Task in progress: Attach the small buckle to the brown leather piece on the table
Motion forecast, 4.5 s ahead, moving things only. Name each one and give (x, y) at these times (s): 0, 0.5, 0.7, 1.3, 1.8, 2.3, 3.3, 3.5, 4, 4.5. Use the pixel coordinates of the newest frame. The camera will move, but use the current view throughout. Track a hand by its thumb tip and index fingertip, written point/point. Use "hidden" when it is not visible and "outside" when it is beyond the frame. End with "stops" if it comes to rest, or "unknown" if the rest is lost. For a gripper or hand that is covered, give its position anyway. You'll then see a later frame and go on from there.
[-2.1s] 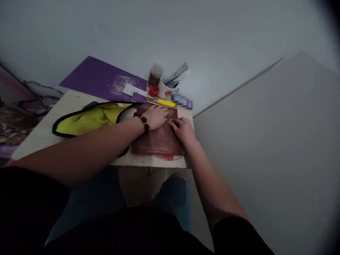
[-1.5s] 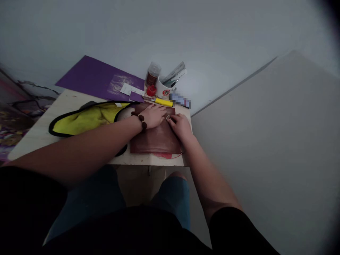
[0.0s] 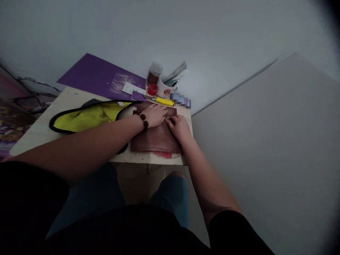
small pale buckle: (168, 120) (169, 139) (169, 129) (171, 139) (172, 140) (171, 140) (168, 138) (169, 130) (168, 138) (170, 119)
right hand: (168, 121)/(168, 121) (170, 142)/(167, 137) (169, 131)/(168, 128) (171, 142)/(169, 138) (178, 139)/(175, 136) (172, 144)/(171, 137) (169, 142)/(165, 138) (169, 132)/(166, 129) (168, 141)/(165, 137) (168, 122)/(165, 120)

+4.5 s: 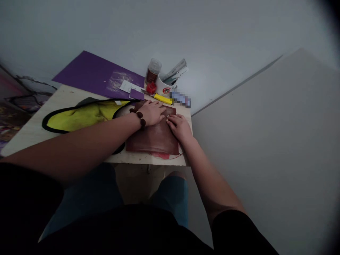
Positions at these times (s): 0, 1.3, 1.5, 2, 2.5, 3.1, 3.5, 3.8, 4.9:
small pale buckle: (168, 118) (168, 121) (168, 124) (168, 121) (166, 139) (166, 138) (168, 118) (167, 136) (169, 121)
right hand: (167, 121)/(164, 119) (166, 124)/(163, 122) (166, 126)/(163, 125) (167, 124)/(164, 122) (166, 142)/(163, 139) (166, 140)/(163, 138) (168, 120)/(165, 118) (167, 138)/(164, 135) (167, 125)/(169, 122)

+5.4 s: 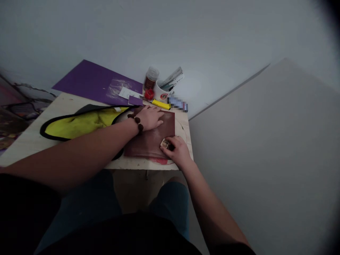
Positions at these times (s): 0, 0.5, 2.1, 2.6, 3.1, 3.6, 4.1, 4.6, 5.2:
small pale buckle: (165, 144) (166, 143) (167, 152) (167, 152) (167, 152) (167, 152) (163, 141) (163, 138) (160, 138)
brown leather piece: (151, 135) (151, 134) (156, 137) (158, 137) (157, 139) (161, 131) stops
left hand: (162, 121)/(163, 115) (159, 112)/(158, 107) unknown
right hand: (161, 147)/(164, 141) (162, 144)/(165, 138) (177, 143)/(175, 141) (173, 144)/(174, 142) (170, 149)/(172, 151) (170, 148)/(173, 141) (160, 143)/(164, 140) (162, 138)/(166, 141) (160, 141)/(163, 142)

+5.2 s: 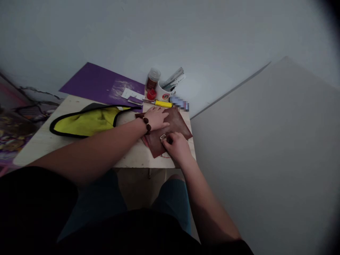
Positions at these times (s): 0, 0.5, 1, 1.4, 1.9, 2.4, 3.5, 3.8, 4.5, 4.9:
small pale buckle: (163, 137) (180, 132) (161, 142) (170, 137) (173, 135) (171, 135) (176, 135) (180, 132) (179, 133) (167, 139)
right hand: (163, 140)/(166, 141) (176, 134)/(176, 135) (166, 141)/(167, 139) (170, 139)/(170, 139) (173, 137)/(172, 137) (170, 138)/(170, 138) (174, 136)/(174, 137) (175, 135)/(175, 136) (175, 136)/(175, 137) (170, 139)/(170, 138)

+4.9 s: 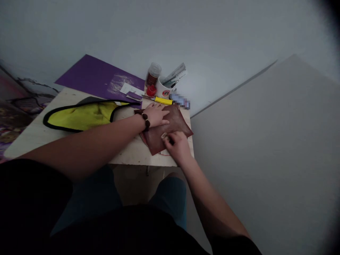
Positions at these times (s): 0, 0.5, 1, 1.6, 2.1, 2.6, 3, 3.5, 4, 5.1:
small pale buckle: (165, 137) (175, 131) (163, 137) (178, 131) (159, 140) (178, 130) (174, 133) (165, 137) (171, 134) (157, 142)
right hand: (168, 136)/(168, 136) (171, 135)/(172, 134) (167, 137)/(167, 137) (174, 134)/(173, 135) (164, 140)/(165, 138) (171, 134)/(172, 135) (172, 134)/(173, 135) (166, 138)/(167, 137) (169, 136)/(169, 137) (163, 142)/(164, 140)

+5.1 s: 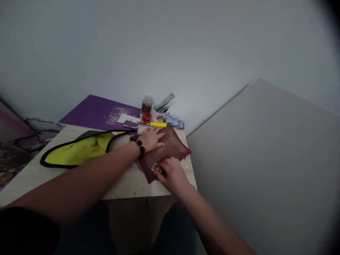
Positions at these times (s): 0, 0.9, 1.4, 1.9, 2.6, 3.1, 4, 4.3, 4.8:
small pale buckle: (156, 168) (166, 160) (161, 165) (161, 165) (166, 158) (177, 151) (160, 161) (157, 164) (176, 153)
right hand: (161, 166)/(162, 165) (167, 161)/(168, 160) (160, 167)/(162, 166) (161, 169)/(161, 166) (166, 160)/(166, 162) (174, 154)/(174, 155) (164, 163)/(162, 162) (164, 164)/(161, 160) (172, 158)/(170, 156)

